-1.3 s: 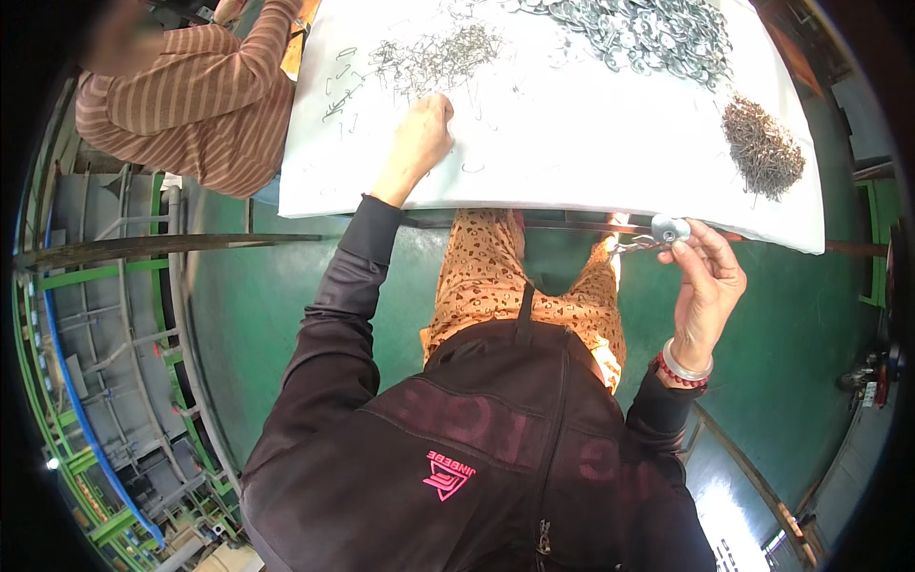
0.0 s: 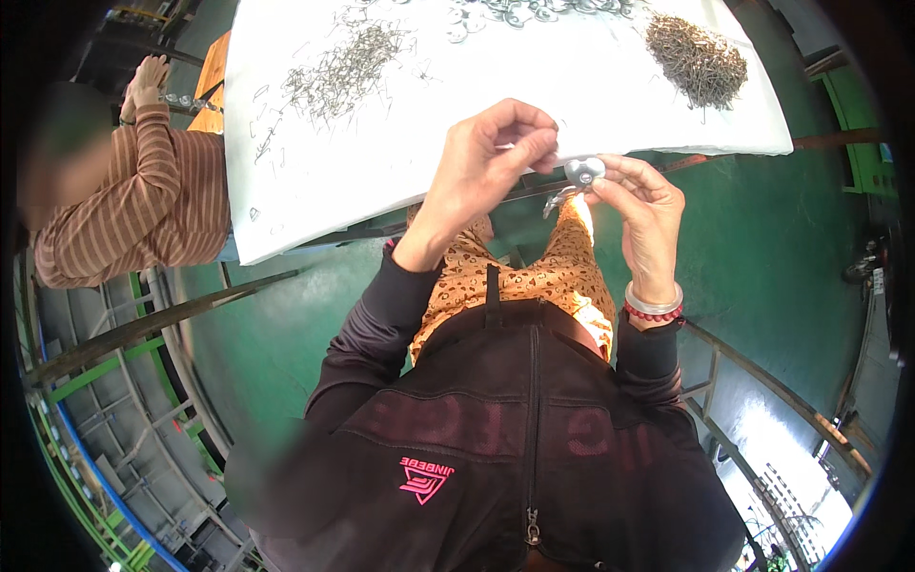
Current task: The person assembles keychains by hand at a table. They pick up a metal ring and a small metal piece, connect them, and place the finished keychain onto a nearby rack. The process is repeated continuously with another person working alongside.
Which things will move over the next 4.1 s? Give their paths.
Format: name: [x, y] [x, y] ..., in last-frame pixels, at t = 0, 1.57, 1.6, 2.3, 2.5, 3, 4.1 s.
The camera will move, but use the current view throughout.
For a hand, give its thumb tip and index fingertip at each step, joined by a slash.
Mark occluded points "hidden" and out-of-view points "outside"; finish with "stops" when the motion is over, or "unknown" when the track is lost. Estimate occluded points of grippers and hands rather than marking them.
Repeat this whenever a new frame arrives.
chain of metal discs and wire hooks: [575, 183] hidden hidden [533, 170] [541, 173] [550, 175] [549, 181]
shiny metal disc: hidden [536, 55] [541, 64] [562, 149] [565, 158] [566, 161] hidden
left hand: [552, 136]/[550, 135] [553, 190]/[557, 179] [552, 190]/[557, 178] [546, 170]/[530, 151] [443, 122]/[435, 114] [415, 105]/[412, 105] [542, 187]/[551, 179]
right hand: [598, 182]/[601, 157] [547, 56]/[539, 40] [552, 69]/[543, 52] [575, 156]/[573, 132] [575, 168]/[575, 146] [581, 171]/[575, 152] [619, 30]/[619, 14]

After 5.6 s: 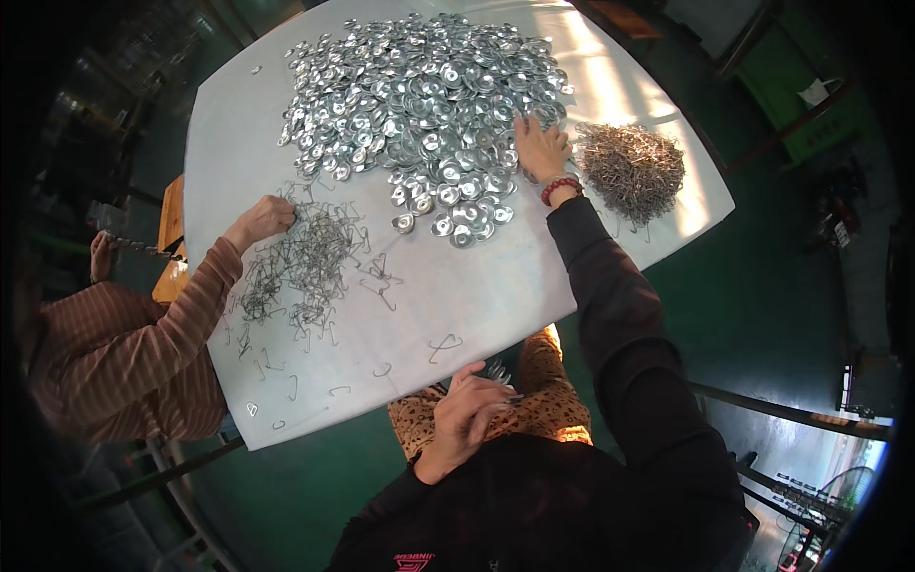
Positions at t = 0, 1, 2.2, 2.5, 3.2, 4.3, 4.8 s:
chain of metal discs and wire hooks: [499, 375] hidden [494, 391] [501, 387] [504, 408] [505, 369] [515, 367]
shiny metal disc: hidden [532, 189] [509, 372] [509, 379] [515, 379] hidden hidden
shiny metal disc: hidden hidden hidden hidden hidden [499, 299] [517, 352]
left hand: [504, 402]/[503, 400] [506, 402]/[505, 401] [427, 343]/[421, 329] [386, 294]/[380, 297] [508, 398]/[509, 390] [494, 370]/[493, 364] [510, 369]/[494, 354]
right hand: [515, 124]/[531, 119] [540, 192]/[531, 175] [518, 379]/[512, 357] [519, 385]/[511, 368] [527, 388]/[526, 373] [508, 295]/[506, 262] [527, 358]/[524, 335]

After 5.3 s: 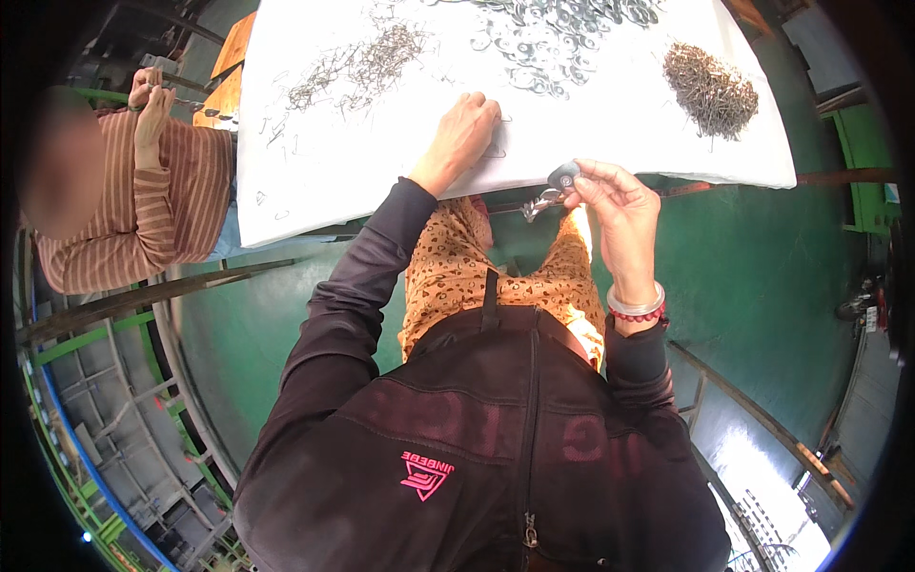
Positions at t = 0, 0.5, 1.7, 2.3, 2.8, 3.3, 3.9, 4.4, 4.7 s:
chain of metal discs and wire hooks: [550, 193] [549, 194] [571, 192] [556, 182] [551, 203] [553, 209] [556, 205] [558, 188] [571, 187]
shiny metal disc: hidden hidden [573, 132] [570, 173] [572, 195] [572, 199] [576, 189] hidden hidden
left hand: [493, 121]/[492, 113] [552, 173]/[555, 166] [561, 184]/[562, 175] [551, 188]/[543, 167] [441, 83]/[443, 80] [462, 94]/[462, 95] [558, 191]/[559, 181] [563, 197]/[566, 181] [550, 186]/[557, 177]
right hand: [577, 181]/[576, 161] [578, 182]/[588, 156] [581, 135]/[577, 116] [581, 180]/[583, 157] [585, 207]/[583, 183] [585, 208]/[587, 182] [578, 203]/[582, 187] [578, 198]/[577, 183] [593, 86]/[591, 79]

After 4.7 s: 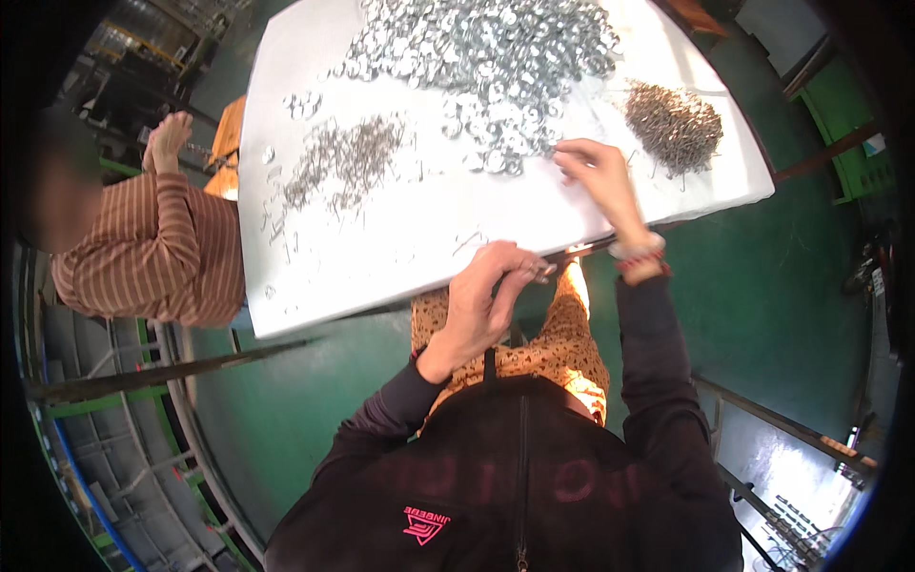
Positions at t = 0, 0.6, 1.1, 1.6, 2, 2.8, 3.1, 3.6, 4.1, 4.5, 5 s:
chain of metal discs and wire hooks: [545, 270] [537, 277] [530, 262] [510, 282] [522, 279] [536, 268] [527, 263] [523, 260] [533, 257] [534, 261] [515, 273]
shiny metal disc: hidden [542, 217] [546, 244] [538, 261] [540, 261] [539, 264] hidden hidden hidden hidden hidden
shiny metal disc: hidden hidden hidden hidden hidden hidden hidden [510, 161] [546, 207] [542, 229] [538, 248]
left hand: [525, 272]/[530, 265] [528, 276]/[530, 266] [532, 270]/[524, 251] [417, 184]/[415, 184] [404, 187]/[403, 184] [527, 264]/[525, 255] [509, 267]/[516, 257] [510, 268]/[513, 254] [523, 253]/[521, 244] [533, 257]/[525, 239] [410, 168]/[411, 166]
right hand: [558, 159]/[556, 150] [557, 221]/[550, 200] [557, 254]/[553, 232] [551, 268]/[549, 250] [553, 265]/[556, 227] [547, 267]/[566, 225] [567, 229]/[565, 205] [501, 155]/[521, 154] [553, 203]/[551, 182] [552, 232]/[546, 209] [553, 251]/[549, 235]

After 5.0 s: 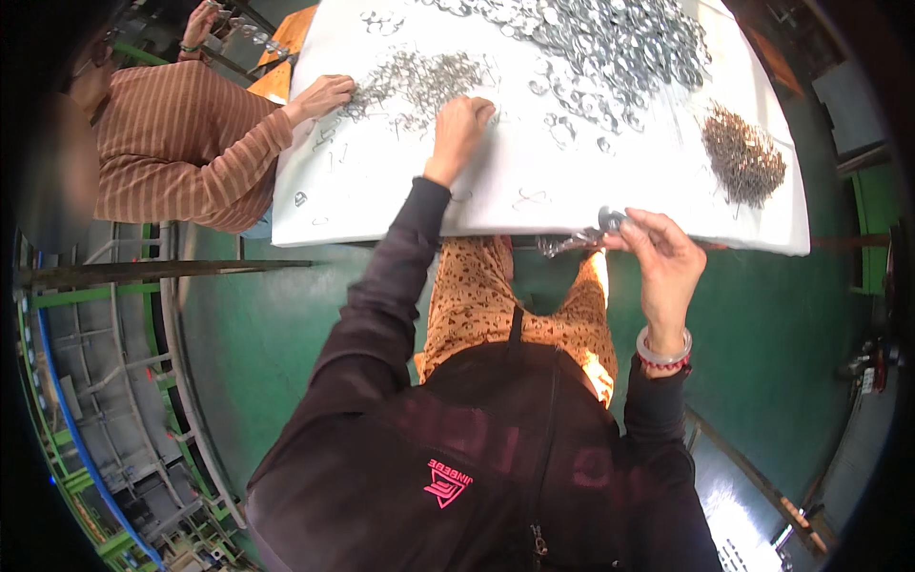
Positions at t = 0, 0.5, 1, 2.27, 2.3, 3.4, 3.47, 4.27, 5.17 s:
chain of metal discs and wire hooks: [583, 236] [598, 237] [593, 239] [615, 222] [614, 226] [604, 235] [606, 238] [602, 228] [600, 218]
shiny metal disc: hidden hidden hidden [620, 201] [623, 203] [620, 218] [622, 221] [617, 216] hidden
left hand: [488, 109]/[488, 107] [535, 134]/[531, 129] [616, 212]/[616, 202] [604, 219]/[595, 203] [605, 220]/[596, 204] [507, 105]/[507, 103] [530, 116]/[529, 112] [614, 211]/[616, 204] [596, 212]/[598, 205]
right hand: [625, 225]/[626, 209] [634, 218]/[634, 199] [628, 221]/[629, 203] [629, 214]/[630, 186] [629, 217]/[628, 193] [636, 225]/[635, 210] [638, 224]/[637, 209] [628, 219]/[625, 204] [602, 171]/[598, 153]

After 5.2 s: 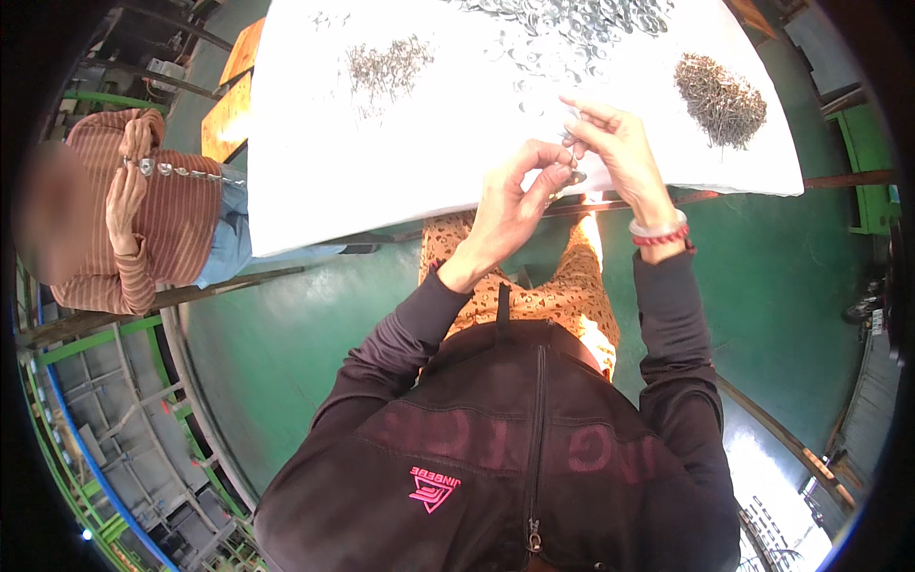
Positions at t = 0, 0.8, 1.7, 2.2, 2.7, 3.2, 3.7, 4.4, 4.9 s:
chain of metal discs and wire hooks: [570, 176] [566, 171] [602, 182] [625, 158] [772, 129] hidden outside outside hidden
shiny metal disc: [570, 136] [586, 135] [623, 153] [651, 126] [790, 86] hidden hidden hidden hidden
left hand: [564, 170]/[566, 162] [568, 161]/[554, 141] [568, 114]/[568, 111] [646, 117]/[640, 105] [779, 65]/[787, 63] [680, 228]/[681, 230] [652, 195]/[658, 196] stops
right hand: [567, 128]/[560, 110] [599, 142]/[597, 114] [638, 161]/[634, 136] [665, 132]/[659, 113] [779, 90]/[795, 81] unknown

